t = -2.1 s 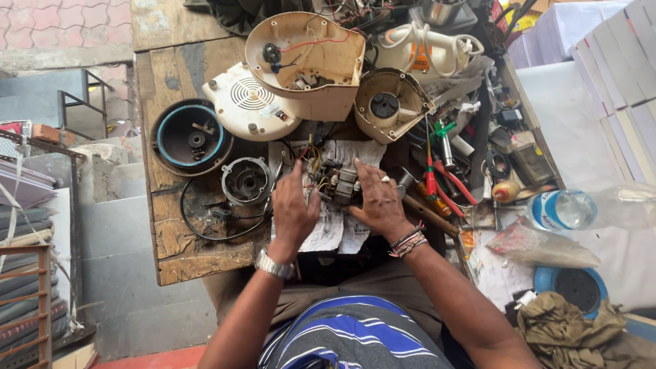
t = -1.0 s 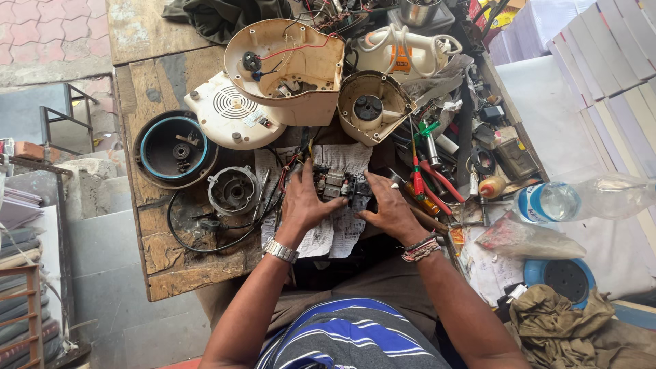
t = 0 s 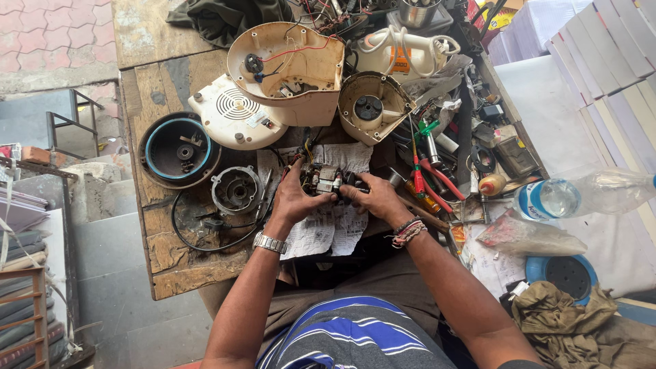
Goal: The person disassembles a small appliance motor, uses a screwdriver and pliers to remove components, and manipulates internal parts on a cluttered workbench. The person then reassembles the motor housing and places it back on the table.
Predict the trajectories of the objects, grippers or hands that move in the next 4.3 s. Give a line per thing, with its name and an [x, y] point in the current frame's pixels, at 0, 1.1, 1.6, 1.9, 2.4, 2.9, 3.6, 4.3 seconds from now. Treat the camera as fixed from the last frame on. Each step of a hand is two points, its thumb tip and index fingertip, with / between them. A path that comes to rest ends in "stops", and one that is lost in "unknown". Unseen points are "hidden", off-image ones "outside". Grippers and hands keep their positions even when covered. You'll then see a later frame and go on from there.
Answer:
brown piece of sandpaper: hidden hidden hidden hidden hidden hidden [389, 144] [377, 186]
right hand: [343, 194]/[356, 176] [362, 189]/[364, 184] [361, 189]/[363, 184] [354, 185]/[360, 184] [396, 166]/[396, 161] [383, 159]/[400, 148] [390, 149]/[398, 142] [381, 198]/[366, 184]

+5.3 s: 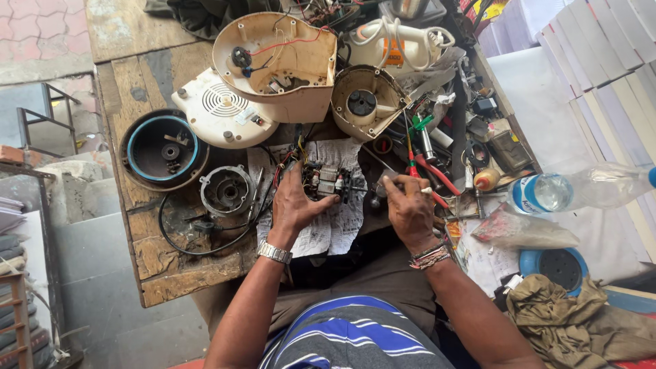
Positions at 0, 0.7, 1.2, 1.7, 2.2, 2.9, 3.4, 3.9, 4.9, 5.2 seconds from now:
brown piece of sandpaper: [383, 188] [366, 187] [368, 187] [400, 196] [389, 191] [358, 185] [372, 197] [385, 198] [371, 199] [382, 201]
right hand: [384, 191]/[381, 179] [368, 197]/[360, 183] [372, 201]/[363, 186] [408, 193]/[408, 186] [394, 194]/[395, 180] [367, 205]/[358, 198] [380, 207]/[363, 197] [403, 203]/[384, 190] [379, 208]/[364, 200] [396, 206]/[379, 195]

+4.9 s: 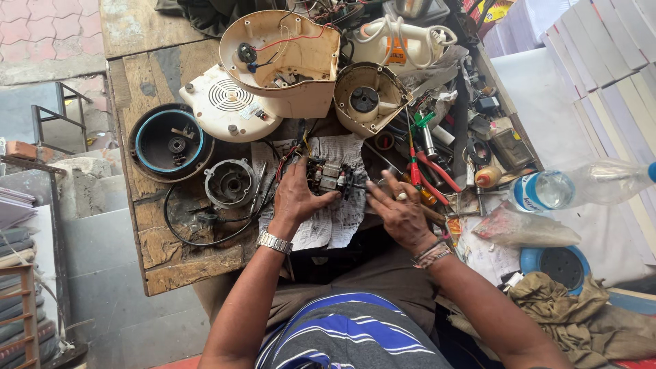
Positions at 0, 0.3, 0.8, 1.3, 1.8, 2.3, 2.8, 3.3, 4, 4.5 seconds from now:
brown piece of sandpaper: [375, 195] [386, 196] [370, 181] [370, 183] [365, 183] [363, 180] [373, 188] [364, 179] [388, 195] [365, 183]
left hand: [336, 196]/[304, 154] [338, 191]/[307, 158] [346, 180]/[310, 151] [344, 179]/[309, 146] [343, 180]/[311, 154] [342, 178]/[310, 148] [342, 181]/[311, 156] [342, 183]/[312, 160] [339, 196]/[310, 158] [339, 196]/[310, 157]
right hand: [383, 203]/[368, 196] [400, 201]/[383, 191] [376, 188]/[366, 182] [375, 193]/[364, 184] [375, 194]/[365, 185] [377, 191]/[363, 184] [378, 192]/[369, 184] [370, 191]/[363, 185] [401, 202]/[386, 190] [376, 204]/[363, 196]

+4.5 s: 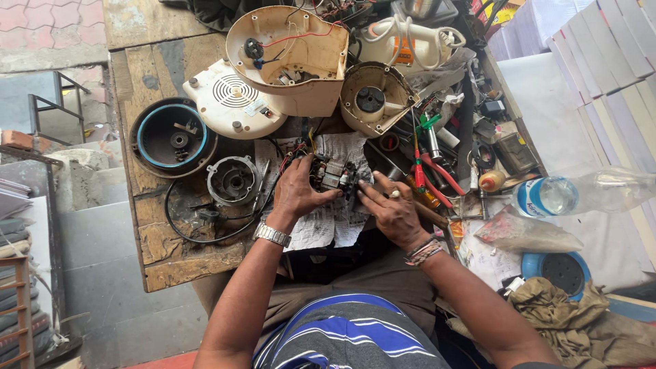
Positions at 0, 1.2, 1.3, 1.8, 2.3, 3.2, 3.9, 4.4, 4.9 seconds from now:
brown piece of sandpaper: [365, 182] [407, 151] stops
small hinged box of screws: [515, 150] [515, 150] [515, 150] [515, 150] [515, 150] [514, 134] [432, 168] [436, 176] [426, 176]
left hand: [339, 196]/[310, 155] [336, 197]/[309, 158] [336, 198]/[309, 158] [338, 199]/[310, 158] [340, 207]/[304, 167] [335, 212]/[301, 185] stops
right hand: [376, 204]/[362, 195] [361, 193]/[361, 188] [358, 193]/[359, 189] [374, 198]/[378, 193] [443, 205]/[448, 197] [498, 151]/[528, 120] [415, 180]/[433, 147] [468, 162]/[478, 140] [414, 192]/[437, 172]

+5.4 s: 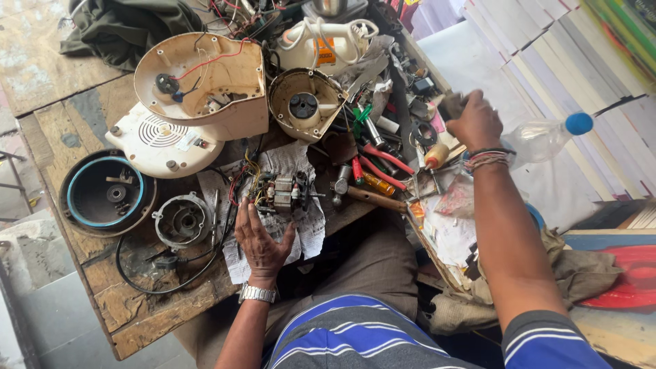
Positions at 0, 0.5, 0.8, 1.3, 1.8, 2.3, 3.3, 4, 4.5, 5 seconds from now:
small hinged box of screws: [453, 108] [451, 117] [451, 119] [453, 122] [433, 133] [338, 203] [352, 191] stops
left hand: [293, 224]/[251, 205] [293, 223]/[252, 205] [292, 222]/[251, 205] [292, 224]/[253, 206] [290, 223]/[251, 206] [291, 224]/[250, 209] [321, 235]/[310, 213] [337, 239]/[331, 219] stops
right hand: [448, 124]/[469, 101] [451, 141]/[472, 113] [478, 151]/[481, 147] [459, 126]/[476, 121] [430, 153]/[441, 126] [347, 221]/[337, 201] [377, 183]/[381, 170] [358, 202]/[349, 195] [361, 202]/[353, 195] [378, 204]/[362, 198]

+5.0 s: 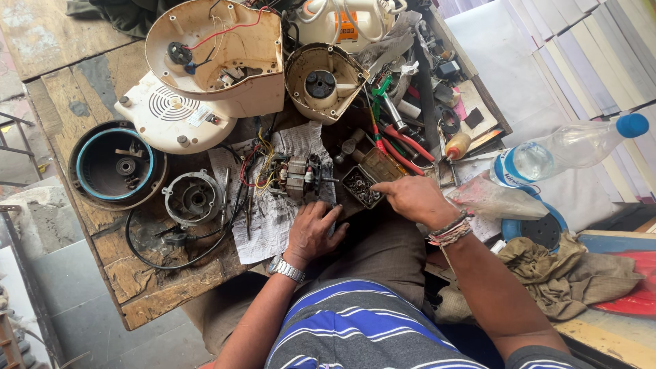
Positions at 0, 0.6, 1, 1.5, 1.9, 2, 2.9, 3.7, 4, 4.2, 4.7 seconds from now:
left hand: [345, 226]/[339, 207] [344, 227]/[339, 207] [343, 226]/[338, 207] [344, 226]/[338, 207] [343, 226]/[338, 207] [343, 226]/[338, 207] [343, 226]/[338, 207] [308, 193]/[257, 167] [303, 192]/[254, 157] [304, 193]/[256, 153] [303, 192]/[242, 156]
right hand: [391, 194]/[374, 187] [380, 189]/[367, 184] [375, 187]/[364, 184] [379, 190]/[368, 187] [376, 188]/[366, 185] [381, 189]/[371, 188] [365, 191]/[370, 184] [357, 183]/[362, 179] [356, 186]/[361, 184] [355, 187]/[359, 179] [357, 188]/[358, 175]

